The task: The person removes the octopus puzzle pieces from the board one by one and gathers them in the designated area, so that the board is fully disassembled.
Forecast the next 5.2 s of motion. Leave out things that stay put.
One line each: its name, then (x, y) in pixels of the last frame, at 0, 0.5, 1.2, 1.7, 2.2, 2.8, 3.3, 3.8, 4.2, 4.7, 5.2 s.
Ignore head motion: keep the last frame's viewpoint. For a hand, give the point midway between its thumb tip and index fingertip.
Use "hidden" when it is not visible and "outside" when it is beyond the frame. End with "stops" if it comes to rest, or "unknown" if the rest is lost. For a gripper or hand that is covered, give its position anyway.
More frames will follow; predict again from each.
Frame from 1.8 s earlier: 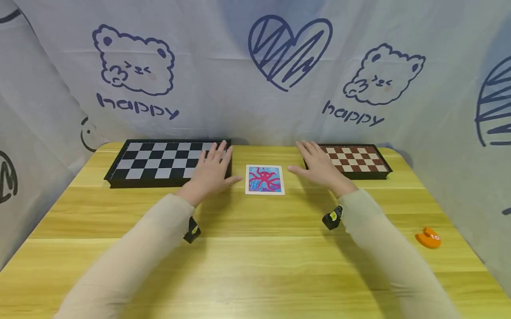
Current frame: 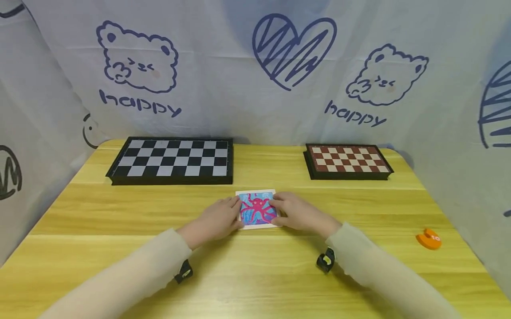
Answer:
wooden octopus puzzle board: (257, 209) (251, 226) stops
light blue and pink corner puzzle piece: (237, 214) (237, 214) (237, 214) (237, 214) (237, 213) (238, 211) (279, 197) (287, 201) stops
right hand: (267, 209) (262, 227) (243, 215) (237, 214) (237, 211) (241, 205) (277, 191) (284, 194) (283, 193) (257, 205) (241, 216)

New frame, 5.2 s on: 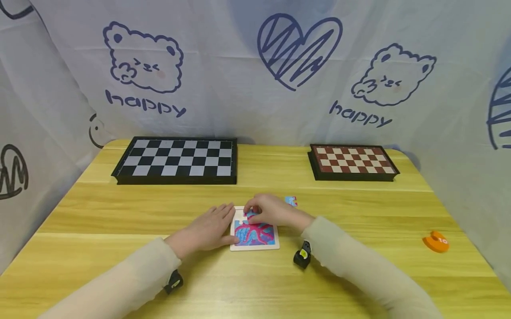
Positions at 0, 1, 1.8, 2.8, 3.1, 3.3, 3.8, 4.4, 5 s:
octopus head puzzle piece: (252, 214) (252, 212) (252, 214) (253, 215) (253, 214) (255, 212) (298, 196) (317, 200) (318, 201)
right hand: (245, 216) (246, 212) (252, 214) (257, 211) (257, 210) (259, 207) (297, 193) (315, 194) (304, 193)

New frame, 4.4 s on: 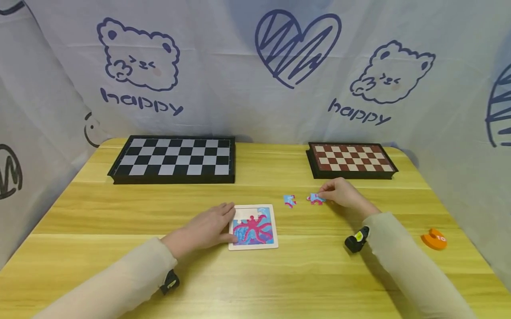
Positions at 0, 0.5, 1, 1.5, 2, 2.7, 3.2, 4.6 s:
light blue and pink corner puzzle piece: (264, 213) (264, 213) (264, 213) (264, 213) (267, 212) (266, 211) (301, 198) (348, 202)
right hand: (314, 193) (302, 192) (266, 211) (258, 217) (258, 215) (263, 206) (299, 192) (341, 193)

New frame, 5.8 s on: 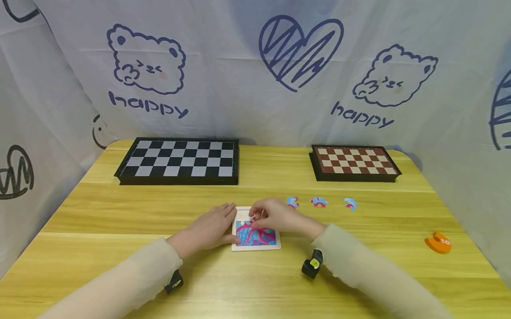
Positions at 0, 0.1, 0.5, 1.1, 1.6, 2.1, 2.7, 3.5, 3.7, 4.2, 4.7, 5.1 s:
blue puzzle piece with pink tentacle: (243, 227) (243, 227) (242, 227) (244, 226) (259, 218) (292, 220) (298, 226) stops
right hand: (249, 220) (247, 222) (245, 223) (246, 219) (260, 212) (290, 213) (296, 216) (275, 213) (264, 216) (254, 223) (253, 222) (254, 217)

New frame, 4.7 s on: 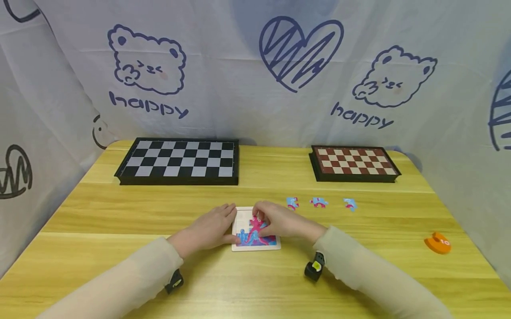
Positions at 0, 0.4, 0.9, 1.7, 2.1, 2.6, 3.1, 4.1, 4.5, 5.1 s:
pink octopus body puzzle piece: (256, 225) (255, 223) (268, 218) (323, 221) stops
blue puzzle piece with pink tentacles: (268, 227) (268, 227) (268, 227) (268, 227) (268, 227) (268, 227) (268, 227) (267, 226) (268, 227) (282, 220)
right hand: (253, 222) (254, 217) (267, 210) (319, 211) (319, 213) (313, 208) (280, 211) (263, 224) (267, 227) (280, 219)

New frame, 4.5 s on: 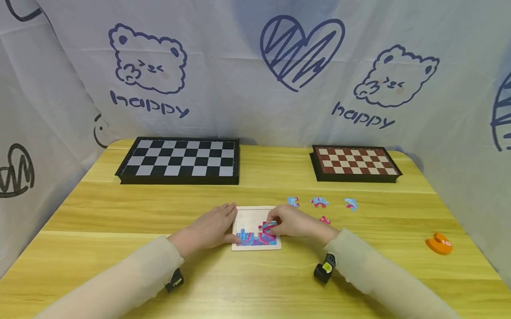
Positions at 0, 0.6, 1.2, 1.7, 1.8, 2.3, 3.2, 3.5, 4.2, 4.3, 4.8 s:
blue puzzle piece with pink tentacles: (268, 227) (282, 220) (332, 219) (356, 223) (357, 223) stops
right hand: (267, 227) (281, 218) (329, 213) (349, 217) (350, 218) (351, 218) (311, 205) (271, 216) (242, 229) stops

